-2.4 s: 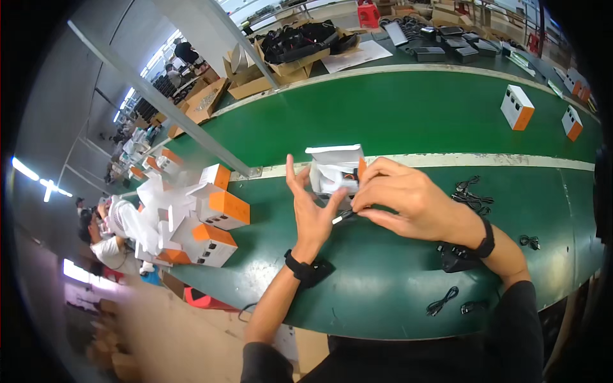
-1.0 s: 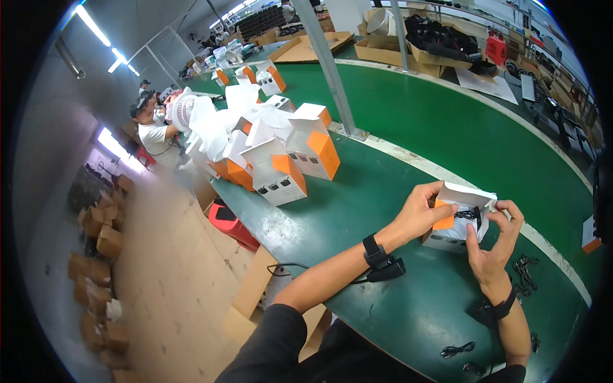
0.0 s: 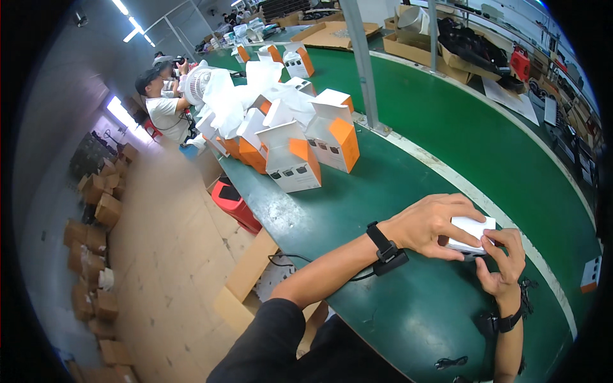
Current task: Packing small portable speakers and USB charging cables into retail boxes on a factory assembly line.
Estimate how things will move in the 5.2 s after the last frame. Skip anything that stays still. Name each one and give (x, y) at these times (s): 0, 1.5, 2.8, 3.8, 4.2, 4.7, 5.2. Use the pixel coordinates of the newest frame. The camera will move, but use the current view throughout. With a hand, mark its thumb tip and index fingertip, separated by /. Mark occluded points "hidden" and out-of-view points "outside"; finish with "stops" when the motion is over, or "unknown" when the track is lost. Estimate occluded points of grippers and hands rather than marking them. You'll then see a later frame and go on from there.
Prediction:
white and orange retail box: (469, 235) (514, 200) hidden hidden hidden hidden hidden
left hand: (461, 253)/(479, 245) (451, 200)/(454, 178) (455, 208)/(460, 206) (465, 203)/(474, 203) unknown
right hand: (485, 254)/(487, 239) (525, 208)/(533, 191) (513, 228)/(525, 210) (508, 228)/(533, 214) unknown

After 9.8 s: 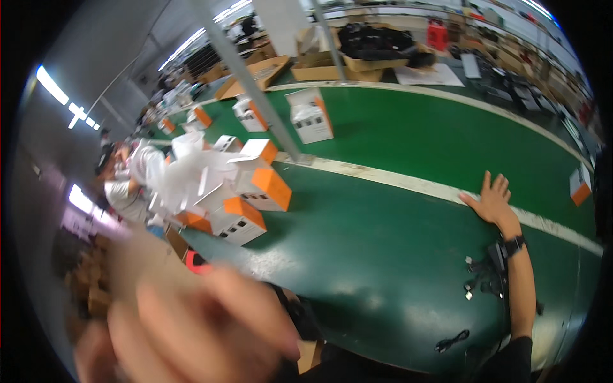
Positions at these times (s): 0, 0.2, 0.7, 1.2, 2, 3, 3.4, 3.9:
white and orange retail box: (310, 117) (310, 117) (316, 114) (358, 117) (425, 209) (430, 225) (433, 225) (434, 223)
coiled black USB cable: hidden hidden (509, 228) (500, 217) (424, 216) hidden hidden hidden
left hand: (155, 346)/(156, 356) (310, 91)/(277, 71) (330, 118)/(288, 107) (363, 133)/(340, 113) (426, 232)/(416, 191) (415, 218)/(426, 200) (428, 237)/(431, 216) (430, 227)/(439, 215)
right hand: (463, 198)/(494, 174) (473, 196)/(488, 168) (514, 221)/(514, 209) (509, 228)/(512, 219) (443, 224)/(440, 209) (452, 250)/(454, 235) (471, 247)/(474, 230) (460, 234)/(456, 221)

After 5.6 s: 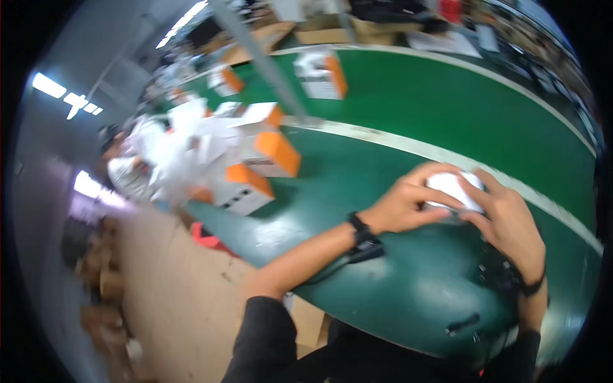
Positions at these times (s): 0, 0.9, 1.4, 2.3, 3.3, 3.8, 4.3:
left hand: (450, 217)/(463, 208) (443, 203)/(465, 186) stops

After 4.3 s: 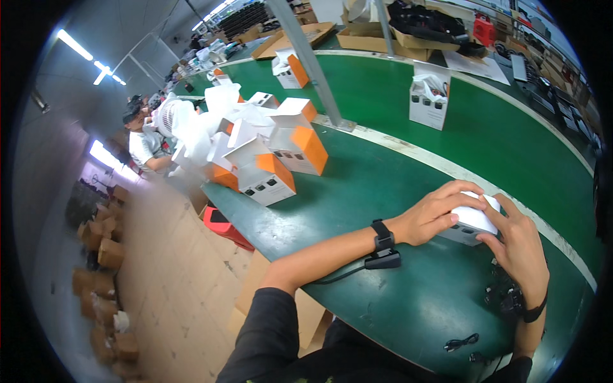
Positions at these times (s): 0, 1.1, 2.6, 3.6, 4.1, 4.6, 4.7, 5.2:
white and orange retail box: (473, 217) (594, 199) stops
white and orange retail box: (429, 99) (443, 114) (444, 180) (453, 195) (454, 195) (451, 189) (465, 185) (579, 186)
left hand: (461, 219)/(482, 204) (444, 122)/(432, 97) (447, 207)/(439, 159) (434, 194)/(441, 173) (434, 200)/(449, 185) (434, 206)/(450, 183) (432, 195)/(444, 161) (374, 96)/(322, 83)
right hand: (485, 242)/(487, 204) (532, 220)/(530, 217) (458, 187)/(456, 176) (469, 229)/(470, 211) (467, 207)/(464, 196) (455, 209)/(458, 174) (467, 200)/(472, 166) (561, 155)/(579, 136)

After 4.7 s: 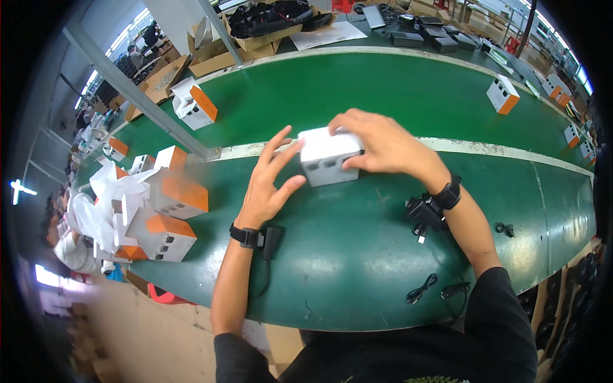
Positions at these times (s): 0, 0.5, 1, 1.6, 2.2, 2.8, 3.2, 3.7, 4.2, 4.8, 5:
white and orange retail box: (329, 156) (469, 93) stops
white and orange retail box: (194, 105) (194, 105) (229, 94) (262, 99) (329, 181) (320, 180) (320, 187) (313, 187) (303, 194) stops
coiled black USB cable: (449, 179) (449, 179) (449, 179) (446, 179) (329, 174) (331, 166) (339, 169) hidden hidden hidden hidden
left hand: (309, 180)/(307, 143) (236, 111)/(186, 121) (233, 114)/(208, 101) (274, 120)/(252, 109) (339, 201)/(319, 166) (320, 176)/(327, 158) (335, 164)/(337, 149) (341, 198)/(333, 169) (336, 194)/(342, 175) stops
right hand: (350, 165)/(338, 133) (439, 72)/(456, 44) (451, 97)/(452, 82) (459, 191)/(456, 181) (363, 182)/(342, 168) (374, 178)/(349, 157) (374, 171)/(360, 148) (378, 208)/(361, 179) (363, 179)/(349, 165) (367, 177)/(349, 165) (368, 177)/(350, 166)

